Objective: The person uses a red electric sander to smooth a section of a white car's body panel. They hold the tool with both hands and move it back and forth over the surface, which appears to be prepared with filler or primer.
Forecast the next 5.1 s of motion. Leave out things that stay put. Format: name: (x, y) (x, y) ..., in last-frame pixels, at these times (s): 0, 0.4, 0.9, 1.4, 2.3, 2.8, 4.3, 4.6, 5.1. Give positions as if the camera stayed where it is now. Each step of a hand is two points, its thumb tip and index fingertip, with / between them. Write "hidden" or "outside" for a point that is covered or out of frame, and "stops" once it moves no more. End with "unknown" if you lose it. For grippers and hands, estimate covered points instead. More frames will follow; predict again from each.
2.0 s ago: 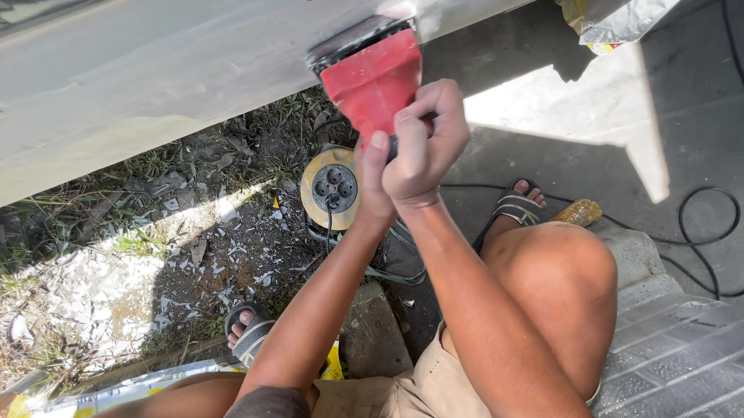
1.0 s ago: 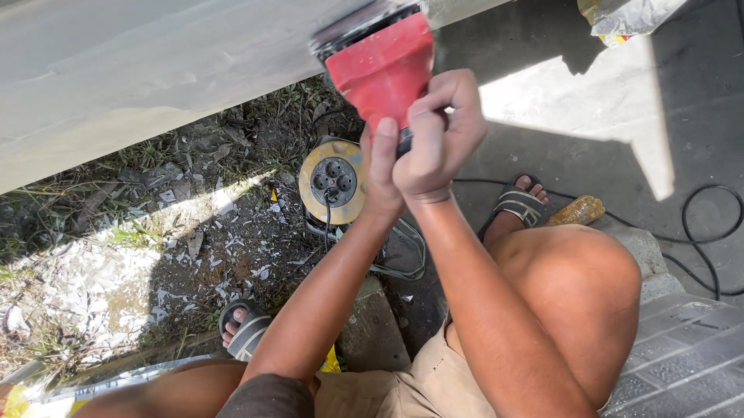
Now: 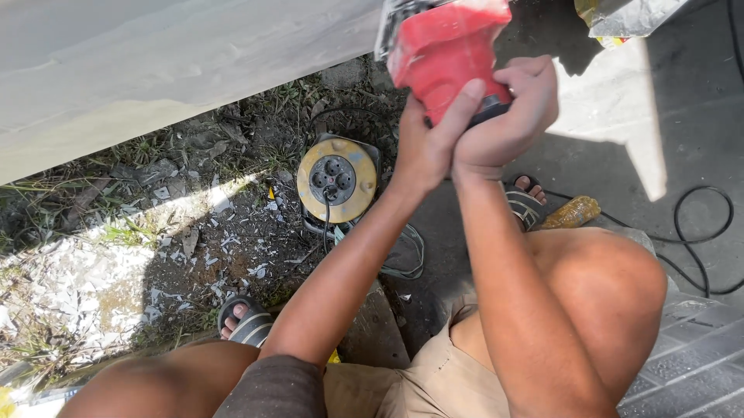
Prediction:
red electric sander: (449, 58) (427, 67) (382, 73) (457, 54) (480, 38) (407, 80) (384, 80) (451, 47) (381, 68)
left hand: (473, 89)/(469, 82) (476, 105)/(428, 98) (403, 111)/(414, 106) (514, 98)/(452, 91) (513, 85)/(498, 72) (426, 157)/(371, 113) (374, 166)/(365, 169) (449, 112)/(440, 144) (396, 141)/(381, 165)
right hand: (508, 83)/(499, 84) (476, 95)/(485, 96) (401, 113)/(422, 120) (536, 68)/(513, 84) (566, 64)/(542, 56) (477, 66)/(451, 99) (499, 89)/(486, 83) (524, 64)/(513, 53) (454, 100)/(450, 92)

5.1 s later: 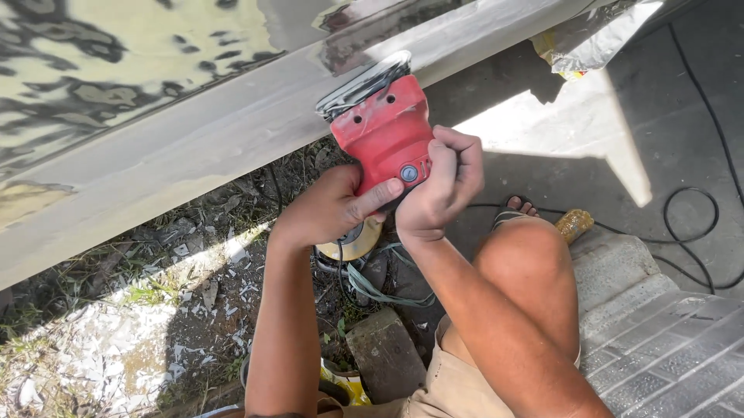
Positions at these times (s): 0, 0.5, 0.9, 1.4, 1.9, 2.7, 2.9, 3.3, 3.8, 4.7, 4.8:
red electric sander: (381, 130) (374, 129) (404, 116) (392, 128) (377, 134) (347, 147) (383, 129) (440, 107) (357, 143) (347, 146) (364, 138)
left hand: (402, 188)/(390, 208) (394, 182)/(375, 209) (429, 163)/(405, 199) (422, 171)/(392, 207) (399, 173)/(378, 211) (366, 182)/(344, 226) (407, 164)/(379, 208) (468, 133)/(429, 188) (381, 169)/(353, 222) (360, 165)/(343, 223) (380, 158)/(360, 217)
right hand: (445, 148)/(441, 141) (399, 159)/(418, 150) (459, 140)/(456, 133) (436, 151)/(432, 143) (413, 163)/(426, 152) (380, 167)/(392, 167) (408, 150)/(423, 152) (485, 131)/(479, 127) (388, 162)/(404, 162) (382, 162)/(395, 166) (389, 153)/(407, 161)

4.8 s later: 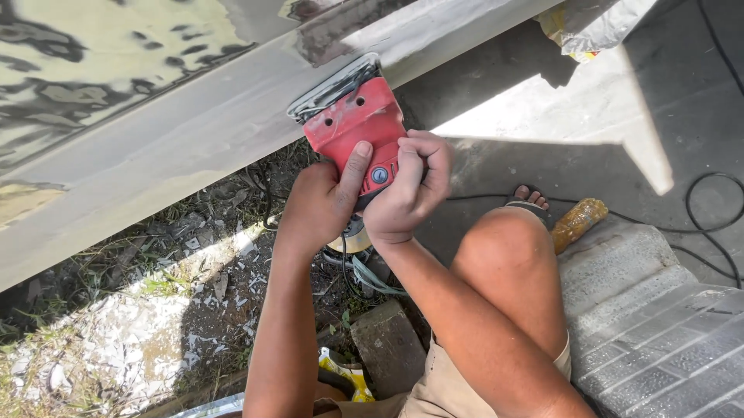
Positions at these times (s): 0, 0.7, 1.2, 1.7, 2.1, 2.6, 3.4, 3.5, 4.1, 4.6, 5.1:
red electric sander: (356, 129) (395, 112) (328, 146) (378, 115) (419, 96) (439, 76) (401, 104) (395, 109) (402, 103) (398, 116) (403, 112)
left hand: (370, 148)/(355, 208) (413, 130)/(388, 189) (341, 160)/(328, 220) (391, 134)/(373, 191) (434, 116)/(411, 176) (456, 115)/(460, 130) (419, 113)/(436, 106) (412, 115)/(429, 109) (430, 107)/(459, 122) (418, 121)/(452, 139) (419, 113)/(442, 118)
right hand: (383, 143)/(402, 151) (449, 132)/(438, 132) (361, 160)/(376, 165) (407, 133)/(421, 141) (473, 122)/(469, 124) (405, 134)/(433, 116) (408, 137)/(414, 129) (402, 144)/(407, 127) (420, 125)/(418, 131) (408, 137)/(410, 134) (396, 139)/(412, 133)

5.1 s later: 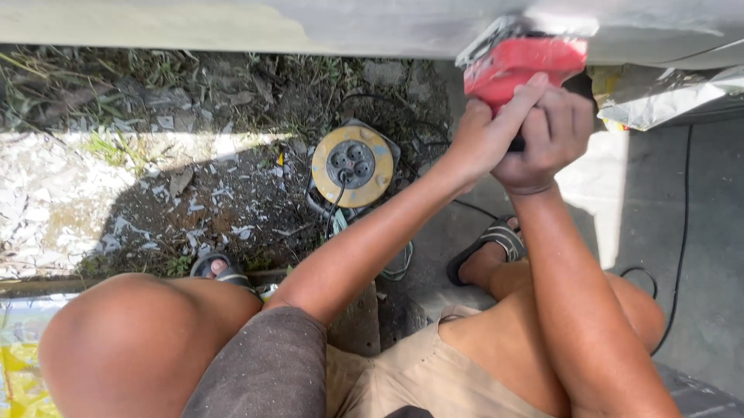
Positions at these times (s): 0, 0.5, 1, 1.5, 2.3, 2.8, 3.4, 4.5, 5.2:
red electric sander: (522, 73) (538, 65) (538, 73) (547, 56) (532, 69) (516, 77) (537, 79) (546, 68) (544, 79)
left hand: (547, 78)/(538, 101) (562, 78)/(525, 105) (562, 82)/(559, 114) (554, 85)/(512, 114) (560, 75)/(532, 99) (524, 87)/(516, 105) (572, 77)/(540, 108) (586, 84)/(566, 114) (584, 89)/(553, 128)
right hand: (508, 94)/(516, 99) (541, 72)/(524, 97) (546, 99)/(533, 103) (555, 69)/(536, 94) (537, 78)/(514, 109) (504, 103)/(495, 125) (535, 102)/(524, 122) (566, 100)/(553, 108) (557, 108)/(552, 104)

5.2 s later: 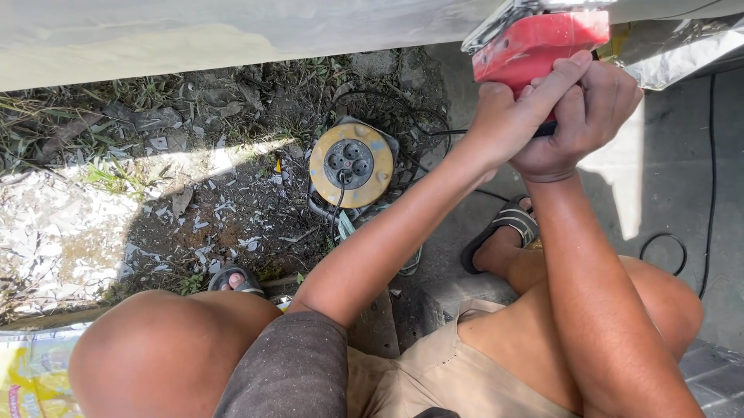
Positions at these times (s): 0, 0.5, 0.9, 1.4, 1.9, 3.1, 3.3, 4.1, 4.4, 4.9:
red electric sander: (536, 55) (461, 59) (500, 54) (533, 47) (461, 60) (479, 61) (507, 57) (476, 55) (518, 55) (518, 56)
left hand: (582, 61)/(552, 107) (489, 61)/(495, 88) (534, 60)/(536, 73) (583, 52)/(565, 97) (485, 56)/(490, 88) (487, 63)/(491, 93) (516, 64)/(521, 89) (496, 57)/(498, 86) (560, 55)/(549, 91) (562, 57)/(546, 90)
right hand: (553, 87)/(548, 82) (464, 101)/(460, 92) (498, 92)/(498, 85) (547, 85)/(543, 85) (460, 106)/(453, 98) (464, 110)/(457, 101) (489, 102)/(486, 100) (471, 99)/(459, 95) (502, 83)/(529, 81) (518, 86)/(531, 82)

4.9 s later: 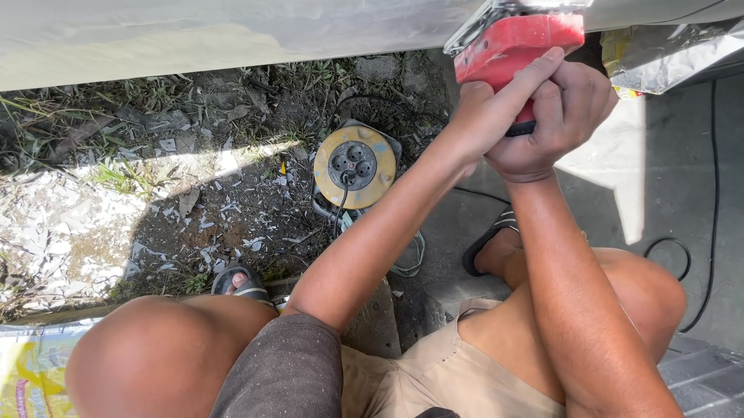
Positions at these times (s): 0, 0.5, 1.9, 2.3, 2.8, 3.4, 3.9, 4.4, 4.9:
red electric sander: (515, 56) (459, 61) (401, 65) (429, 58) (459, 60) (546, 46) (452, 54) (359, 66) (433, 61)
left hand: (557, 55)/(543, 90) (482, 55)/(480, 91) (402, 77)/(399, 103) (432, 70)/(434, 96) (465, 76)/(462, 97) (579, 53)/(578, 80) (470, 60)/(478, 75) (363, 78)/(359, 105) (445, 70)/(434, 98)
right hand: (515, 84)/(528, 80) (458, 100)/(452, 99) (392, 112)/(381, 118) (421, 104)/(409, 113) (451, 101)/(442, 110) (515, 79)/(547, 92) (431, 92)/(436, 89) (340, 123)/(341, 124) (416, 109)/(416, 119)

